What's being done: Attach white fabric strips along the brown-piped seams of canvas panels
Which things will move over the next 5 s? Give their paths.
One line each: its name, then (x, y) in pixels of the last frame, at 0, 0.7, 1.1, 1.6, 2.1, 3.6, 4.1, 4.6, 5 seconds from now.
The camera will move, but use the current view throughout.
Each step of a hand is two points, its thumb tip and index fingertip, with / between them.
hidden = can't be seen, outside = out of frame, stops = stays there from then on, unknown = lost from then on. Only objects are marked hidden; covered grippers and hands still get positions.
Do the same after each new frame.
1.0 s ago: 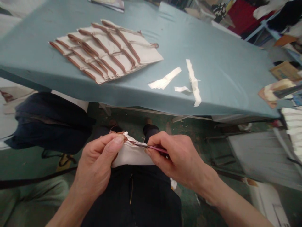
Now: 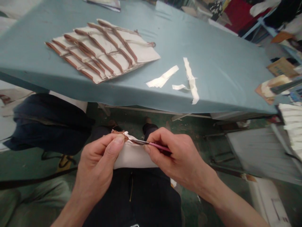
canvas pouch with brown piping: (132, 156) (130, 155) (125, 149) (135, 145) (134, 151) hidden hidden (128, 133) (138, 137)
red-handled thread snips: (149, 144) (147, 143) (140, 142) (162, 117) (150, 135) hidden (203, 84) (203, 87) (203, 87)
right hand: (149, 144)/(148, 149) (141, 143)/(143, 148) (132, 143)/(132, 144) (151, 124)/(152, 123) (142, 146)/(147, 143) (203, 87)/(206, 87) (203, 81)/(207, 80) (145, 85)/(150, 85) (151, 82)/(154, 85)

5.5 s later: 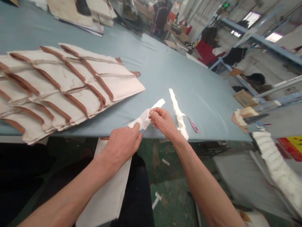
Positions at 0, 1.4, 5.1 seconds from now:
canvas pouch with brown piping: (106, 192) (106, 192) (85, 206)
white fabric strip: (144, 120) (145, 115) (76, 167)
left hand: (138, 134)/(136, 130) (138, 135)/(134, 125) (65, 176)/(89, 164)

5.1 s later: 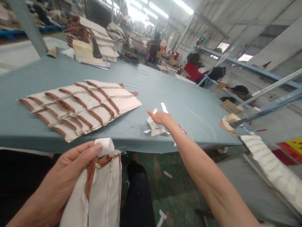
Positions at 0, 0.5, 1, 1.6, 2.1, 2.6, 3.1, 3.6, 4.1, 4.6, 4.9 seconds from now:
canvas pouch with brown piping: (99, 192) outside outside outside outside outside outside outside outside outside outside
white fabric strip: (105, 146) (98, 163) (93, 225) outside outside outside outside outside outside outside outside
left hand: (103, 146)/(109, 149) (102, 169)/(112, 159) outside/(97, 223) outside unknown
right hand: (147, 113)/(155, 116) (107, 175)/(108, 168) (101, 222)/(88, 189) (122, 187)/(112, 184) (132, 213)/(122, 190) outside outside outside outside outside outside

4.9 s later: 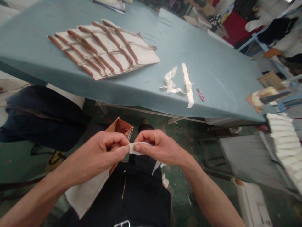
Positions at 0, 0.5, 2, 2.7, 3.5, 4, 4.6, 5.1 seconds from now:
canvas pouch with brown piping: (97, 177) (100, 160) (109, 143) (107, 144) (108, 142) (109, 142) (105, 143) (114, 148)
white fabric strip: (138, 149) (124, 160) (127, 149) (124, 143) (125, 141) (126, 141) (125, 146) (130, 163)
left hand: (132, 149)/(126, 160) (95, 93)/(103, 112) (120, 144)/(130, 149) (117, 142)/(128, 142) (120, 142)/(123, 145) (118, 140)/(123, 143) (117, 143)/(122, 148) (122, 147)/(126, 153)
right hand: (128, 151)/(138, 151) (119, 155)/(123, 162) (126, 143)/(130, 148) (125, 136)/(127, 141) (125, 135)/(126, 140) (123, 136)/(125, 141) (122, 143)/(124, 147) (122, 146)/(128, 148)

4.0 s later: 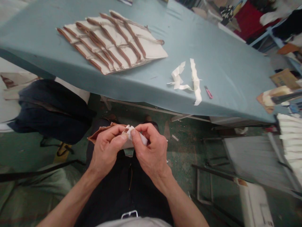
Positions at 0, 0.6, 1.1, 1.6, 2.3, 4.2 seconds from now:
canvas pouch with brown piping: (119, 136) (116, 136) (125, 142) (136, 161) (140, 173) (133, 163)
white fabric strip: (135, 136) (134, 140) (140, 156) (147, 176) (144, 186) (135, 188)
left hand: (127, 133)/(132, 137) (127, 136)/(131, 142) (132, 141)/(136, 146) (138, 149)/(137, 164) (146, 154)/(142, 162) (118, 154)/(129, 150)
right hand: (133, 129)/(134, 135) (132, 137)/(133, 141) (133, 140)/(138, 142) (132, 152)/(149, 151) (147, 145)/(151, 155) (139, 161)/(146, 163)

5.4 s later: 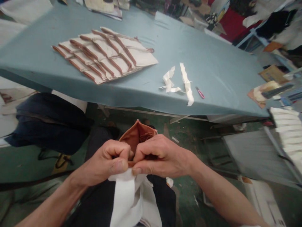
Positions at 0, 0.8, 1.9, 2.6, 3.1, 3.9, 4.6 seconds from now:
canvas pouch with brown piping: (138, 170) (138, 173) (133, 160) (148, 160) (143, 158) (139, 162) (132, 167)
white fabric strip: (125, 199) (131, 202) (115, 169) (129, 154) (126, 155) (121, 162) (119, 168)
left hand: (129, 163)/(112, 167) (133, 166)/(115, 182) (108, 137)/(95, 154) (140, 129)/(143, 132) (135, 125)/(133, 138) (132, 130)/(138, 135) (136, 136)/(131, 147)
right hand: (129, 176)/(145, 172) (142, 168)/(140, 173) (143, 149)/(148, 144) (143, 134)/(158, 134) (135, 134)/(150, 133) (135, 143)/(151, 138) (137, 139)/(147, 140)

